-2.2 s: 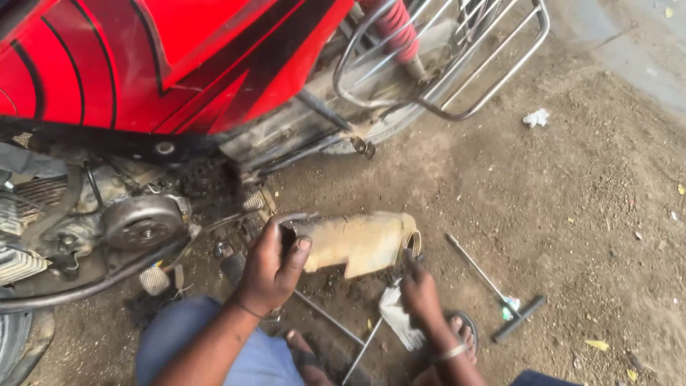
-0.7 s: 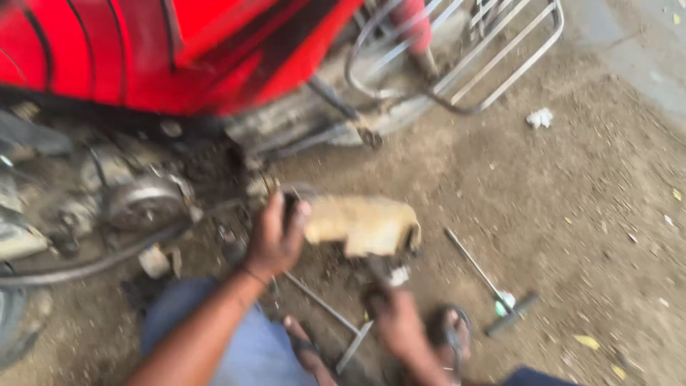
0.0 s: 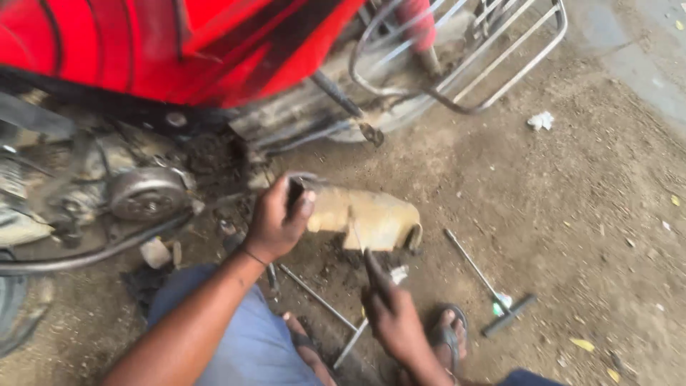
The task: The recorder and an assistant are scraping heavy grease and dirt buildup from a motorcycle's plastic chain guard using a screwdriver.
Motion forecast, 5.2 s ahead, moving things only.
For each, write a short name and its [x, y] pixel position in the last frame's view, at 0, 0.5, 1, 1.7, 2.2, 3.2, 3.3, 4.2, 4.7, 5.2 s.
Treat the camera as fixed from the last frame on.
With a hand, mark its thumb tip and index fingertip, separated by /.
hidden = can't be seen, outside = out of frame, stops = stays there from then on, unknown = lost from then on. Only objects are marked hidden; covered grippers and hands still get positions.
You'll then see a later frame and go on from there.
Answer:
beige plastic chain guard: [356, 217] [405, 202] [428, 242] [365, 238] [299, 250] [244, 249] [231, 258] [194, 268] stops
green-handled screwdriver: [367, 257] [520, 214] [468, 254] [517, 272] [370, 289] [398, 272] [415, 261] [344, 259] [311, 279] [367, 249]
left hand: [313, 199]/[315, 185] [438, 144]/[423, 127] [403, 147]/[413, 144] [369, 207]/[357, 217] [303, 211]/[295, 209] [246, 210]/[245, 209] [235, 219]/[226, 224] [212, 240]/[175, 239] stops
right hand: [375, 291]/[378, 251] [479, 250]/[533, 208] [432, 266]/[444, 238] [509, 273]/[520, 255] [360, 288]/[360, 285] [394, 280]/[387, 285] [407, 261]/[403, 257] [339, 283]/[340, 263] [315, 304]/[318, 278] [365, 264]/[365, 267]

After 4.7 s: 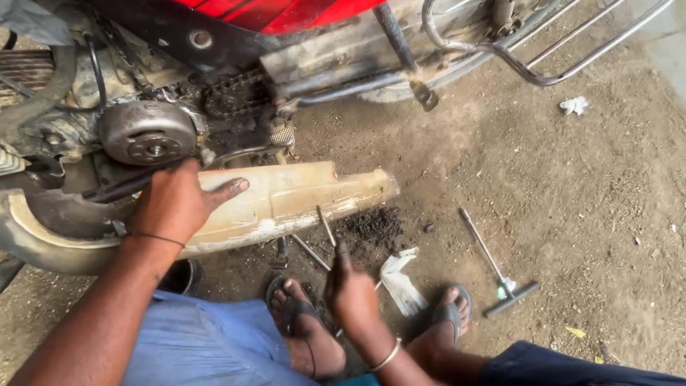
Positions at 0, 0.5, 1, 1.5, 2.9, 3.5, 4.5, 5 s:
beige plastic chain guard: [220, 217] [220, 215] [220, 213] [215, 215] [212, 217] [212, 213] [240, 182] [220, 193]
green-handled screwdriver: [333, 242] [396, 218] [397, 219] [368, 237] [335, 239] [375, 230] [344, 205] [319, 176]
left hand: [245, 185]/[198, 178] [245, 186]/[201, 177] [244, 183]/[198, 177] [241, 185]/[195, 182] [241, 182]/[199, 176] [244, 179]/[203, 170] [237, 163]/[208, 160] [210, 284]/[177, 179]
right hand: [336, 269]/[341, 242] [393, 233]/[390, 236] [398, 233]/[399, 220] [375, 262]/[374, 260] [336, 255]/[336, 234] [371, 243]/[368, 223] [341, 228]/[344, 207] [320, 197]/[325, 192]

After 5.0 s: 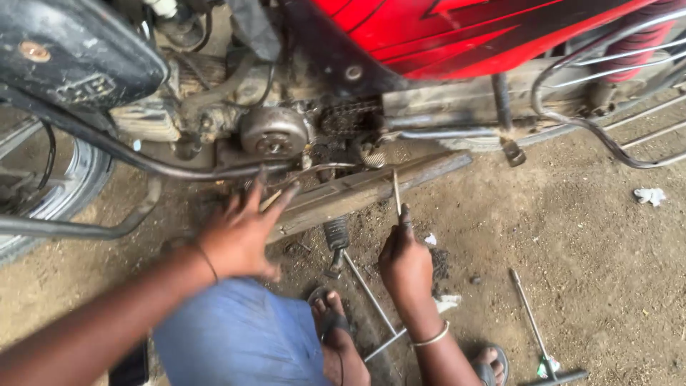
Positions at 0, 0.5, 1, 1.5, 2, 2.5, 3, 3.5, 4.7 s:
beige plastic chain guard: [316, 204] [324, 203] [324, 206] [325, 208] [320, 206] [316, 204] [326, 201] [337, 199] [335, 207]
green-handled screwdriver: [400, 212] [340, 239] [401, 231] [437, 209] [433, 225] [388, 231] [340, 236] [409, 254] [389, 264]
left hand: [287, 281]/[285, 183] [302, 231]/[296, 203] [306, 234]/[303, 201] [304, 235]/[295, 212] [301, 235]/[294, 213] [303, 229]/[293, 212] [303, 212]/[303, 205] [311, 215]/[310, 205] [308, 219]/[310, 201]
right hand: [397, 232]/[400, 228] [343, 285]/[339, 242] [403, 256]/[395, 259] [435, 228]/[433, 208] [428, 236]/[420, 251] [383, 269]/[385, 268] [366, 280]/[354, 276] [405, 270]/[405, 244] [391, 290]/[388, 257]

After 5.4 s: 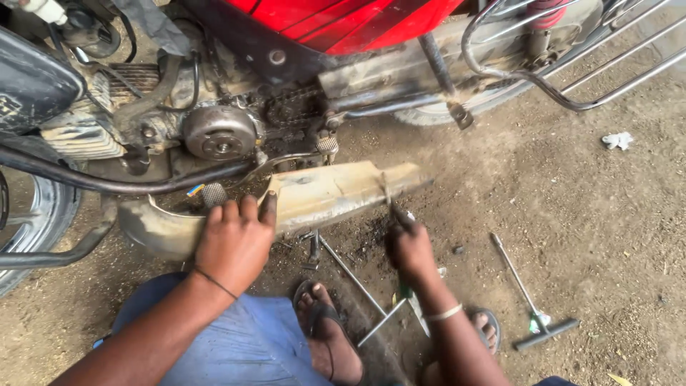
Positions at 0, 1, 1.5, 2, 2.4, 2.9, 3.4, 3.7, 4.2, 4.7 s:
beige plastic chain guard: [287, 199] [289, 210] [290, 213] [288, 211] [290, 211] [291, 210] [247, 195] [248, 202] [246, 209] [240, 210]
green-handled screwdriver: [391, 208] [322, 263] [343, 252] [352, 240] [368, 245] [392, 242] [446, 235] [404, 242] [431, 238] [469, 239]
left hand: [255, 226]/[264, 199] [262, 237]/[276, 205] [267, 235]/[279, 210] [266, 236]/[278, 210] [264, 238]/[274, 217] [267, 236]/[282, 213] [206, 216]/[239, 187] [230, 247]/[232, 188] [234, 257]/[230, 201] [229, 264]/[226, 205]
right hand: [391, 229]/[388, 208] [334, 297]/[328, 267] [355, 275]/[346, 263] [363, 260]/[361, 240] [369, 258]/[367, 242] [395, 252]/[393, 251] [452, 229]/[434, 232] [401, 254]/[393, 260] [430, 238]/[419, 260] [469, 239]/[454, 253]

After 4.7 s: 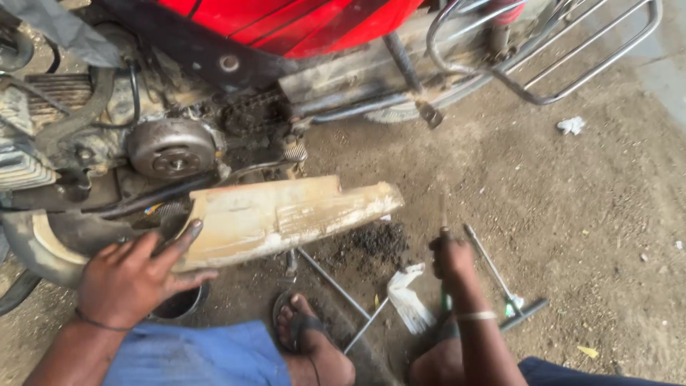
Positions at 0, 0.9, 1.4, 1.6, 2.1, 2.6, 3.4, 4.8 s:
green-handled screwdriver: [445, 234] [395, 229] [393, 220] [395, 229] [392, 213] [395, 225] [402, 226] [401, 240]
right hand: [445, 233]/[432, 248] [409, 255]/[400, 228] [402, 243]/[392, 213] [404, 252]/[397, 220] [402, 240]/[394, 208] [400, 247]/[396, 216] [404, 250]/[400, 222] [413, 260]/[402, 226]

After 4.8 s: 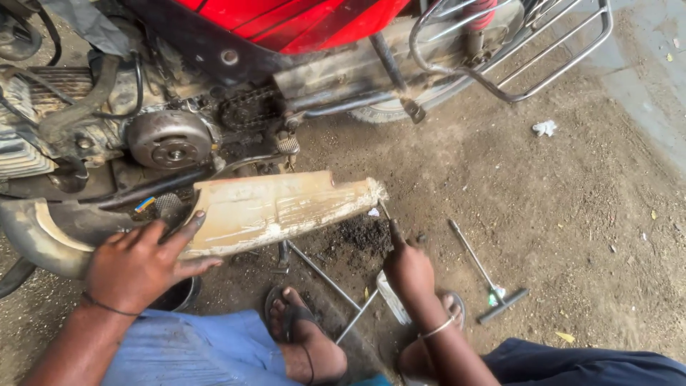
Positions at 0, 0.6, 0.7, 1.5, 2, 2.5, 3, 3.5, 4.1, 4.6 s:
green-handled screwdriver: [392, 226] [399, 215] [402, 213] [398, 213] [400, 209] [399, 219] [395, 220] [380, 230] [361, 225] [375, 196]
left hand: [213, 269]/[197, 215] [214, 269]/[198, 210] [217, 269]/[201, 211] [218, 266]/[205, 210] [215, 270]/[202, 213] [213, 269]/[201, 215] [215, 273]/[204, 215] [218, 268]/[202, 212] [216, 269]/[196, 206] [214, 259]/[186, 204]
right hand: [404, 245]/[394, 213] [412, 240]/[402, 212] [412, 237]/[402, 206] [410, 238]/[399, 210] [409, 231]/[401, 200] [409, 248]/[403, 214] [404, 247]/[396, 214] [384, 248]/[382, 222] [359, 253]/[355, 256] [373, 221]/[371, 204]

